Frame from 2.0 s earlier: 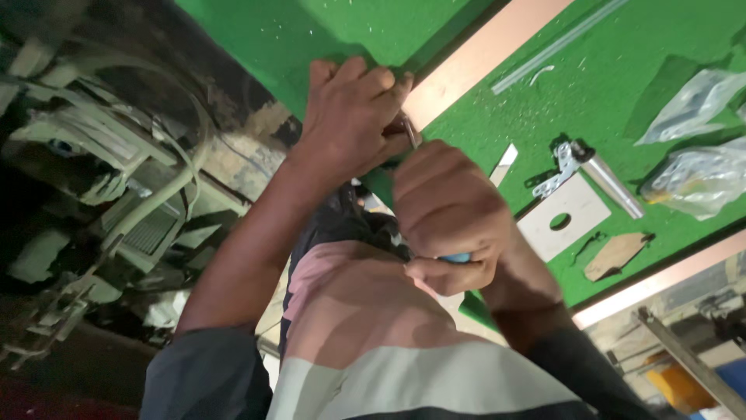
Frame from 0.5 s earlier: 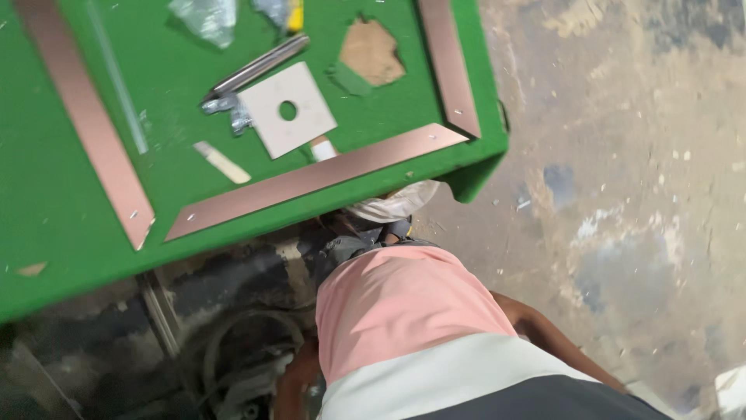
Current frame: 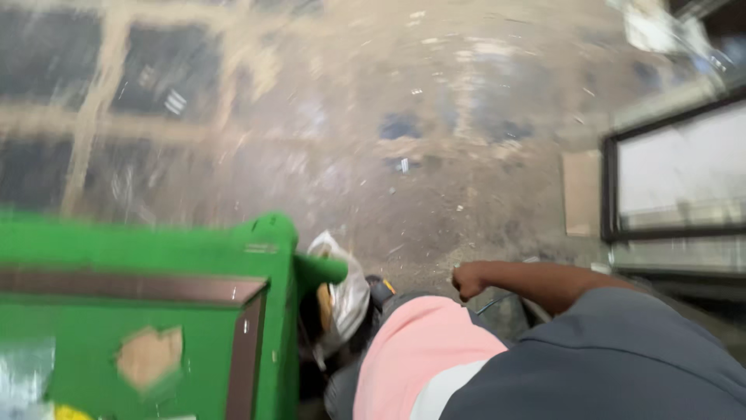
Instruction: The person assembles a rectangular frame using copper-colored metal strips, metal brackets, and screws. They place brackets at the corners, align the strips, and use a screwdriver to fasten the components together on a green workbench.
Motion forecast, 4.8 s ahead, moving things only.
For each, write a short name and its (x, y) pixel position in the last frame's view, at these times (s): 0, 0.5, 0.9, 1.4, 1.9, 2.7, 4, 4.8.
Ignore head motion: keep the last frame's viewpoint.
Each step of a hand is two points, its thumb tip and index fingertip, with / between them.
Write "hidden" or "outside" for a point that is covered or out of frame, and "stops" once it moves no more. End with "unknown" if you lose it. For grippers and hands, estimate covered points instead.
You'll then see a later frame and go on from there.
blue-handled screwdriver: hidden (311, 309) (207, 337) stops
clear plastic bag of corner brackets: hidden hidden (50, 412) (54, 408) outside outside outside outside
left hand: (338, 394)/(325, 392) (230, 344)/(215, 341) outside (69, 411)/outside outside outside outside outside
right hand: (463, 304)/(463, 297) (288, 393)/(284, 376) (231, 407)/(218, 407) (327, 334)/(316, 336) (288, 322)/(281, 318) outside outside outside/(204, 410)

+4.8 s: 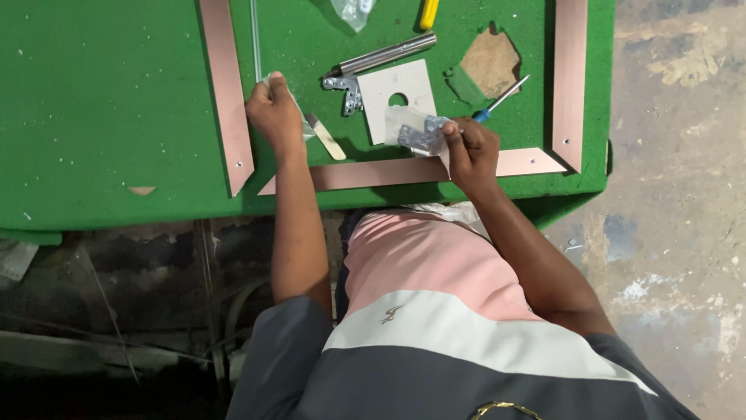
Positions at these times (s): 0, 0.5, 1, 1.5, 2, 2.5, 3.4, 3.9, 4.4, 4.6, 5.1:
short copper-colored mitered strip: (410, 170) (410, 170) (410, 170) (410, 170) (410, 170) (410, 170) (410, 170) (409, 175) (413, 187) (414, 191) (413, 194)
clear plastic bag of corner brackets: (420, 131) (387, 147) (368, 145) (306, 118) (251, 115) (183, 110) (187, 122) stops
torn strip of clear plastic: (294, 114) (262, 121) (183, 128) (10, 170) hidden hidden hidden hidden hidden hidden hidden
silver L-shaped corner bracket: (346, 89) (346, 89) (346, 89) (346, 89) (346, 89) (334, 83) (375, 88) (505, 170) (594, 181) (572, 176) (567, 179)
left hand: (274, 64)/(285, 85) (268, 110)/(267, 110) (188, 129)/(187, 120) (237, 114)/(225, 104) (224, 104)/(228, 96) (164, 85)/(149, 77) (181, 138)/(178, 135) (389, 194)/(380, 161) (385, 207)/(380, 176) (386, 207)/(382, 183) (389, 210)/(383, 186)
right hand: (446, 125)/(444, 128) (410, 135)/(407, 139) (390, 134)/(387, 139) (323, 113)/(322, 118) (311, 126)/(307, 123) (335, 94)/(345, 71) (380, 84)/(386, 85) (509, 178)/(517, 174) (598, 184)/(603, 181) (579, 178)/(582, 175) (569, 180)/(569, 177)

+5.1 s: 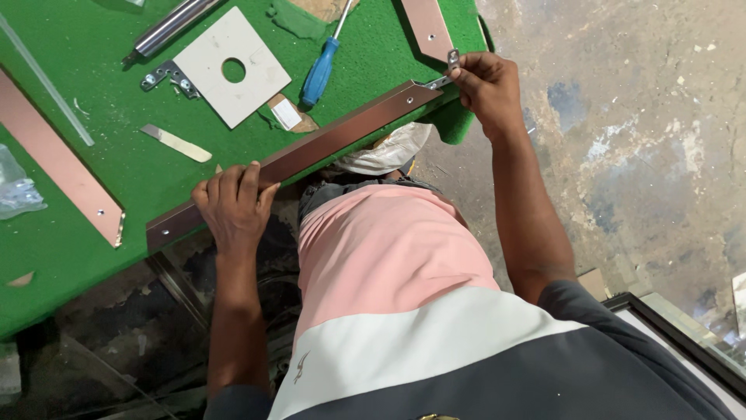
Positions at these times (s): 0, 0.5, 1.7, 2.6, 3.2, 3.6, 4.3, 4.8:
short copper-colored mitered strip: (297, 157) (295, 155) (303, 152) (268, 153) (254, 158) (278, 158) stops
silver L-shaped corner bracket: (448, 72) (435, 68) (393, 58) (324, 76) stops
silver L-shaped corner bracket: (168, 75) (168, 75) (168, 75) (178, 109) (97, 203) (105, 240) (124, 229) (133, 219)
left hand: (279, 185)/(254, 164) (288, 174)/(248, 154) (231, 132)/(206, 121) (174, 133)/(174, 130) (107, 214)/(97, 200) (105, 245)/(96, 235) (143, 233)/(116, 230) (182, 224)/(129, 230)
right hand: (453, 72)/(452, 69) (430, 96)/(442, 66) (388, 123)/(392, 82) (275, 133)/(269, 88) (246, 173)/(218, 135) (278, 170)/(254, 137) (275, 163)/(253, 140) (273, 173)/(249, 149)

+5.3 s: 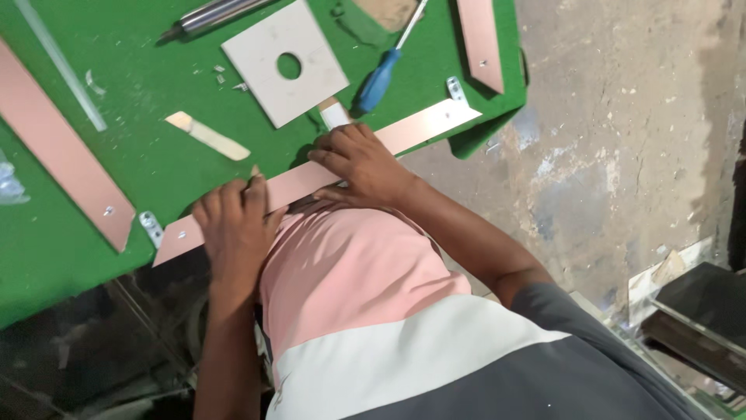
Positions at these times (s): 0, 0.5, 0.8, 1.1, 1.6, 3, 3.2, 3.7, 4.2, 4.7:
short copper-colored mitered strip: (317, 173) (343, 169) (357, 165) (366, 166) (373, 158) (355, 149) (353, 143) (337, 133) (357, 127) (338, 146)
long copper-colored mitered strip: (52, 138) (52, 138) (52, 138) (52, 138) (52, 138) (52, 138) (52, 138) (52, 138) (52, 138) (18, 88)
long copper-colored mitered strip: (479, 41) (488, 31) (497, 23) (506, 24) (513, 20) (542, 20) (535, 8) outside (329, 142) (329, 142)
silver L-shaped corner bracket: (456, 90) (495, 99) (517, 99) (527, 108) (535, 100) hidden hidden hidden hidden hidden
silver L-shaped corner bracket: (152, 229) (181, 225) (198, 216) (205, 214) (213, 213) (218, 195) (212, 191) (201, 175) (194, 180) (187, 185)
left hand: (285, 214)/(259, 175) (340, 189)/(311, 163) (354, 185)/(328, 157) (357, 185)/(335, 158) (363, 181)/(340, 151) (442, 135)/(419, 109) (444, 132)/(418, 101) (445, 128)/(423, 94) (213, 129)/(164, 119) (91, 125)/(52, 130)
right hand: (325, 190)/(318, 151) (452, 43)/outside (461, 29)/outside (462, 26)/outside (461, 29)/outside (467, 34)/outside (466, 33)/outside (471, 23)/outside (388, 114)/(396, 91) (194, 196)/(178, 171)

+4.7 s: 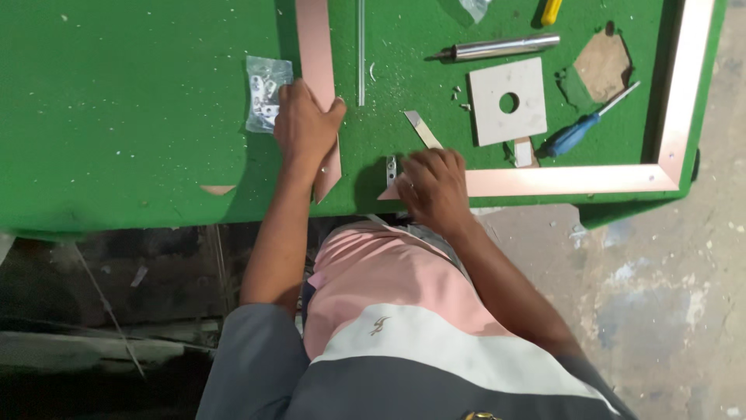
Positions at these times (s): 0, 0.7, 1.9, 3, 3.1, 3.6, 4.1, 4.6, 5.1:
long copper-colored mitered strip: (316, 64) (315, 51) (373, 100) (373, 115) (370, 120) (371, 99) (369, 90) (367, 84) (368, 51)
silver L-shaped corner bracket: (390, 170) (386, 174) (376, 180) hidden hidden hidden hidden hidden hidden
thin clear plastic tube: (361, 50) (428, 42) (407, 85) stops
left hand: (340, 104)/(311, 98) (347, 114)/(301, 74) (386, 82)/(354, 52) (390, 100)/(354, 62) (389, 128)/(358, 79) (352, 201)/(386, 147) (352, 205)/(382, 149) stops
right hand: (400, 180)/(403, 157) (413, 105)/(436, 75) (378, 208)/(397, 173) (368, 197)/(397, 165) (369, 197)/(400, 165) (375, 202)/(401, 169) (376, 203)/(396, 170) (371, 204)/(399, 178) (366, 204)/(394, 176)

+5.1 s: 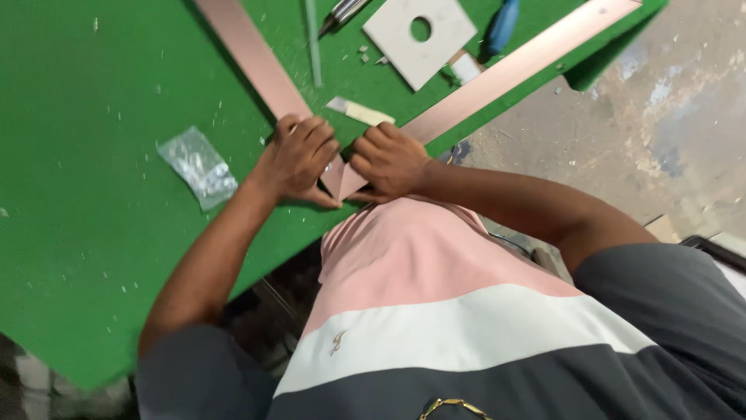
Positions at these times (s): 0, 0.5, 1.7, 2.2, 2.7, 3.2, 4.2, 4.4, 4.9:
short copper-colored mitered strip: (490, 84) (489, 90) (488, 84) (511, 70) (523, 65) (510, 74) (491, 91) stops
long copper-colored mitered strip: (256, 64) outside (312, 104) stops
white square plate with a hole: (420, 29) (420, 29) (420, 29) (420, 29) hidden hidden (420, 2) (420, 1) (411, 123)
left hand: (340, 206)/(332, 143) (366, 204)/(346, 148) (604, 19)/outside (608, 14)/outside outside outside (477, 165)/(460, 168) (447, 181)/(437, 179) (398, 201)/(382, 198)
right hand: (351, 199)/(360, 160) (457, 105)/(469, 92) outside outside unknown

